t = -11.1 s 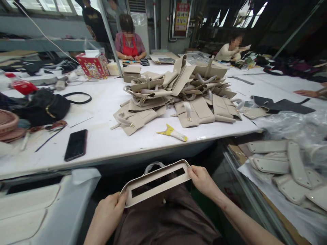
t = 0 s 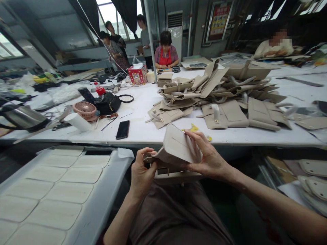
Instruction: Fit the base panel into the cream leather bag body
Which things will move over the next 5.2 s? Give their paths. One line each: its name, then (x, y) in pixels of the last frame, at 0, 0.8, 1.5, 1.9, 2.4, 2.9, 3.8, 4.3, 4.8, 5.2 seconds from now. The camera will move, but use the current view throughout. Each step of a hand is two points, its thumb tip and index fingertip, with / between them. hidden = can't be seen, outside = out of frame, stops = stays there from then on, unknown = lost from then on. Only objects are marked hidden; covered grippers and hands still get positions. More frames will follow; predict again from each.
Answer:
cream leather bag body: (176, 178) (173, 178) (171, 178) (160, 178) (161, 178) (158, 175) (178, 152) (186, 176) stops
cream rounded base panel insert: (178, 147) (175, 163) (179, 167) (178, 166) (178, 168) (179, 167) (181, 169) (181, 172) stops
left hand: (158, 158)/(152, 151) (157, 162)/(157, 159) (156, 168)/(154, 168) (152, 167)/(151, 168) (149, 167)/(147, 166) (148, 167)/(151, 166) (157, 172)/(159, 168) (159, 170)/(160, 167) (158, 171)/(161, 165) (158, 170)/(166, 166)
right hand: (184, 165)/(184, 131) (180, 178)/(173, 152) (178, 183)/(170, 158) (174, 170)/(167, 160) (172, 171)/(165, 163) (169, 171)/(160, 169) unknown

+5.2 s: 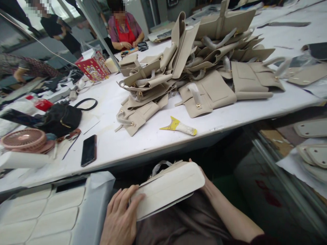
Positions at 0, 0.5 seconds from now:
cream leather bag body: (171, 203) (177, 199)
cream rounded base panel insert: (168, 189) (174, 185)
left hand: (133, 206)/(144, 194) (158, 194)/(164, 184)

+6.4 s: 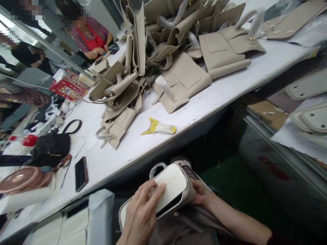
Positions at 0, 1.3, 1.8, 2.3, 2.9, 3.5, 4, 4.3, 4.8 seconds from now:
cream leather bag body: (174, 205) (174, 202) (176, 197) (151, 199) (148, 206) (145, 208) (147, 205) (144, 208) (144, 208)
cream rounded base panel insert: (156, 196) (153, 193) (149, 196) (143, 204) (142, 207) stops
left hand: (150, 198)/(164, 186) (168, 193)/(183, 183) (173, 195)/(182, 183) (181, 207)/(175, 181) (178, 220)/(170, 188) (175, 219)/(167, 191) (178, 219)/(169, 192) (179, 209)/(169, 182) (181, 204)/(172, 181)

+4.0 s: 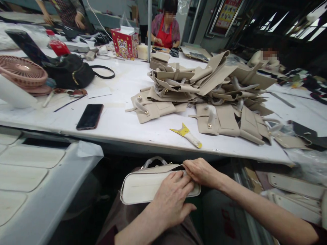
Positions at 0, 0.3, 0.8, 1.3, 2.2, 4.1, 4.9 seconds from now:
cream leather bag body: (160, 186) (160, 187) (160, 186) (159, 186) (166, 183) (151, 203) (150, 191)
cream rounded base panel insert: (160, 186) (159, 186) (159, 187) (159, 187) (166, 183) (160, 193) (155, 183)
left hand: (199, 209)/(197, 187) (199, 203)/(198, 180) (199, 200)/(199, 180) (199, 196)/(197, 181) (115, 177)/(117, 172) (119, 188)/(132, 183) (122, 178)/(132, 175)
right hand: (184, 167)/(186, 170) (191, 167)/(190, 171) (198, 175)/(202, 188) (201, 179)/(206, 190) (198, 182)/(203, 188) (145, 200)/(136, 199) (121, 200)/(124, 200)

